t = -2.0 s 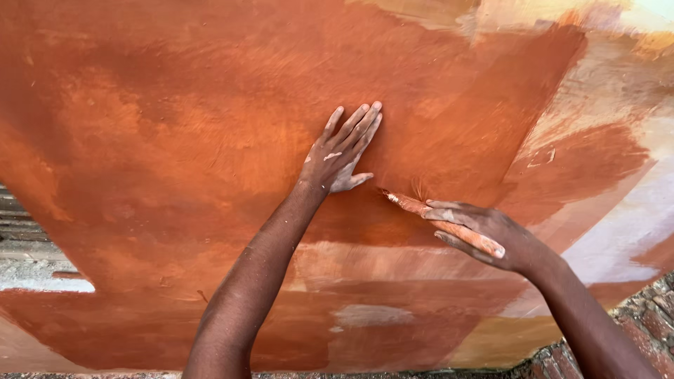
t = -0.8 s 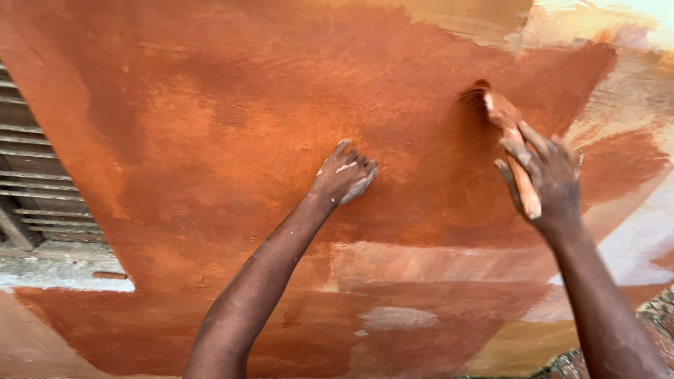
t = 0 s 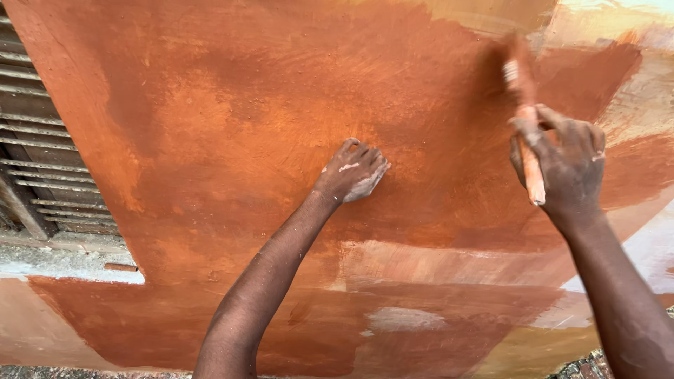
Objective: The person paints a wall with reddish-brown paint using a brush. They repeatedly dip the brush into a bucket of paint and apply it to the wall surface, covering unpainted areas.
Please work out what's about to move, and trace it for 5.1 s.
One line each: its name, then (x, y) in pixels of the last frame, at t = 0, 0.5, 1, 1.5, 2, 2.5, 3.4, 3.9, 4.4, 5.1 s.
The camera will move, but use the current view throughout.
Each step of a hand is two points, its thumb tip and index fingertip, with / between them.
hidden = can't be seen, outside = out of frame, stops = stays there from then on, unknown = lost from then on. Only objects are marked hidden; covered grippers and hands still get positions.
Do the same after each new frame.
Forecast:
wide paintbrush: (526, 114) (434, 252) (467, 177) (482, 155) (425, 255) (505, 215) outside (629, 181) (568, 200) (538, 227)
left hand: (376, 169)/(374, 157) (387, 160)/(384, 148) (373, 168)/(372, 152) (383, 180)/(380, 167) (405, 187)/(401, 175) (472, 189)/(470, 175) (539, 163)/(539, 147) (550, 131)/(572, 100) (542, 131)/(559, 102) (550, 129)/(559, 96)
right hand: (517, 141)/(520, 124) (477, 241)/(434, 254) (460, 203)/(473, 198) (487, 176)/(497, 173) (451, 273)/(431, 258) (511, 225)/(515, 212) outside (634, 199)/(641, 190) (570, 231)/(571, 215) (561, 249)/(551, 239)

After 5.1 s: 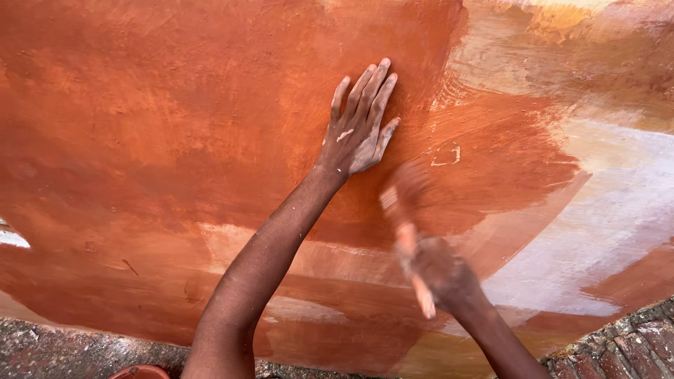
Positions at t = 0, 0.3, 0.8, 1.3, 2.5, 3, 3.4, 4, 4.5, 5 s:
wide paintbrush: (408, 236) (466, 219) (393, 213) (329, 144) (279, 118) (296, 131) (310, 210) (295, 63) (308, 240) (329, 111)
left hand: (397, 120)/(390, 77) (332, 151)/(361, 139) (386, 245)/(401, 216) (311, 164)/(333, 146) (254, 133)/(282, 126) (283, 147)/(293, 134) (300, 206)/(326, 191) (304, 104)/(317, 78) (311, 266)/(342, 253) (318, 134)/(344, 130)
right hand: (428, 264)/(417, 251) (462, 240)/(467, 227) (368, 243)/(400, 224) (348, 235)/(372, 215) (340, 220)/(365, 209) (348, 214)/(365, 201) (383, 177)/(400, 165) (374, 165)/(405, 115) (377, 178)/(405, 96) (382, 186)/(402, 102)

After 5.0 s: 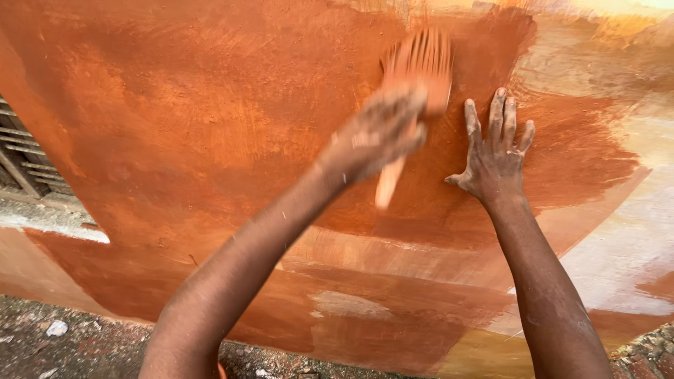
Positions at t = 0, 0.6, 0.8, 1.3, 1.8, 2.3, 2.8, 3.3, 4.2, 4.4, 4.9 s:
wide paintbrush: (409, 114) (427, 85) (428, 102) (430, 173) (471, 151) (480, 65) (475, 218) (498, 140) (497, 191) (498, 190) (482, 183)
left hand: (397, 134)/(422, 130) (411, 109)/(441, 96) (429, 134)/(450, 116) (405, 163)/(424, 148) (485, 176)/(485, 158) (468, 86)/(495, 68) (484, 226)/(504, 223) (505, 166)/(529, 149) (499, 208)/(515, 199) (498, 191)/(519, 193) (478, 200)/(500, 188)
right hand: (446, 183)/(471, 103) (458, 189)/(480, 106) (462, 191)/(482, 105) (468, 193)/(484, 107) (510, 161)/(531, 93) (523, 169)/(539, 89) (528, 160)/(538, 85) (550, 143)/(562, 123) (556, 132)/(578, 101) (552, 132)/(576, 103) (542, 154)/(563, 114)

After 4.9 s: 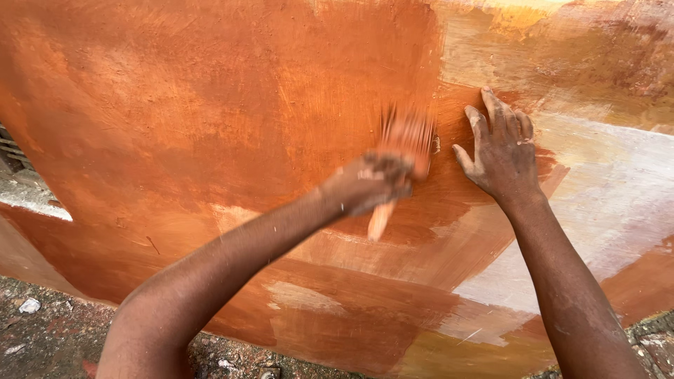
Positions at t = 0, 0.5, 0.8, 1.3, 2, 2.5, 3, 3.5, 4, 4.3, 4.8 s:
wide paintbrush: (398, 174) (430, 100) (428, 199) (479, 110) (444, 220) (422, 171) (416, 196) (433, 214) (328, 188) (399, 169) (399, 163)
left hand: (393, 191)/(415, 180) (422, 123)/(437, 106) (425, 210)/(448, 207) (466, 134)/(495, 111) (360, 163)/(381, 134) (327, 156)/(336, 124) (287, 162)/(294, 135) (263, 160)/(268, 137) (259, 159)/(263, 134) (236, 152)/(239, 128) (243, 158)/(247, 137)
right hand: (457, 150)/(471, 110) (471, 154)/(495, 114) (488, 168)/(519, 131) (447, 212)/(508, 165) (446, 237)/(463, 221) (422, 186)/(437, 170) (406, 213)/(421, 199) (424, 214)/(457, 210) (324, 201)/(338, 177) (377, 180)/(393, 173) (381, 181)/(393, 176)

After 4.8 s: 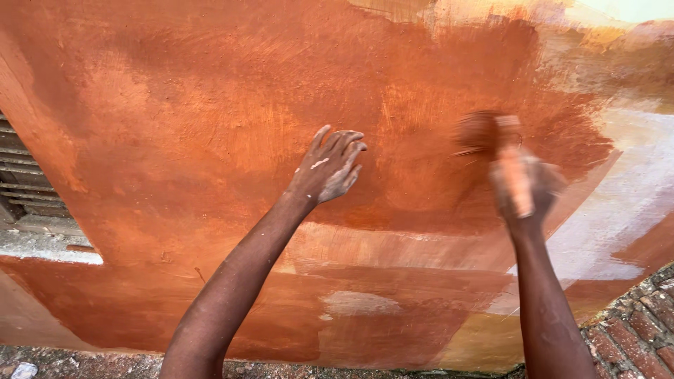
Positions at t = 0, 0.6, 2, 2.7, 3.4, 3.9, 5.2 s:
wide paintbrush: (505, 156) (458, 172) (474, 134) (469, 119) (498, 81) (384, 172) (405, 224)
left hand: (356, 168)/(359, 147) (361, 156)/(365, 129) (321, 154)/(335, 134) (324, 157)/(336, 137) (324, 156)/(336, 136) (332, 159)/(347, 135) (340, 174)/(352, 155)
right hand: (486, 174)/(499, 168) (447, 190)/(456, 183) (464, 148)/(474, 147) (457, 128)/(477, 120) (487, 97)/(501, 87) (397, 171)/(395, 159) (425, 214)/(418, 210)

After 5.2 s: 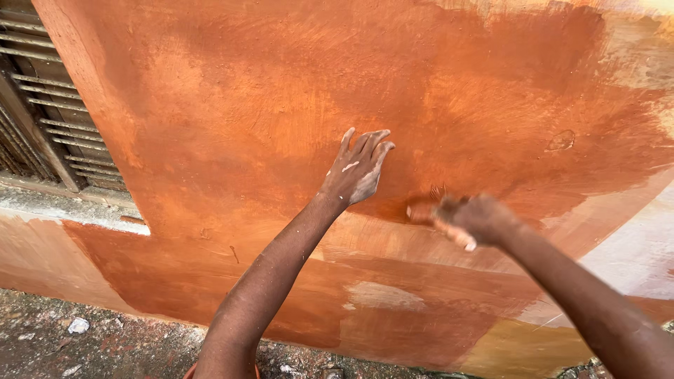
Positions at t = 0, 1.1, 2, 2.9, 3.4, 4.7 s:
wide paintbrush: (438, 219) (504, 131) (484, 266) (606, 177) (547, 212) (560, 126)
left hand: (373, 163)/(387, 144) (375, 186)/(390, 162) (451, 184)/(461, 162) (507, 188)/(516, 165) (588, 276)/(567, 220) (551, 154)/(577, 136)
right hand: (461, 211)/(453, 206) (522, 159)/(518, 138) (513, 261)/(484, 249) (627, 187)/(616, 176) (540, 244)/(554, 210) (607, 136)/(645, 109)

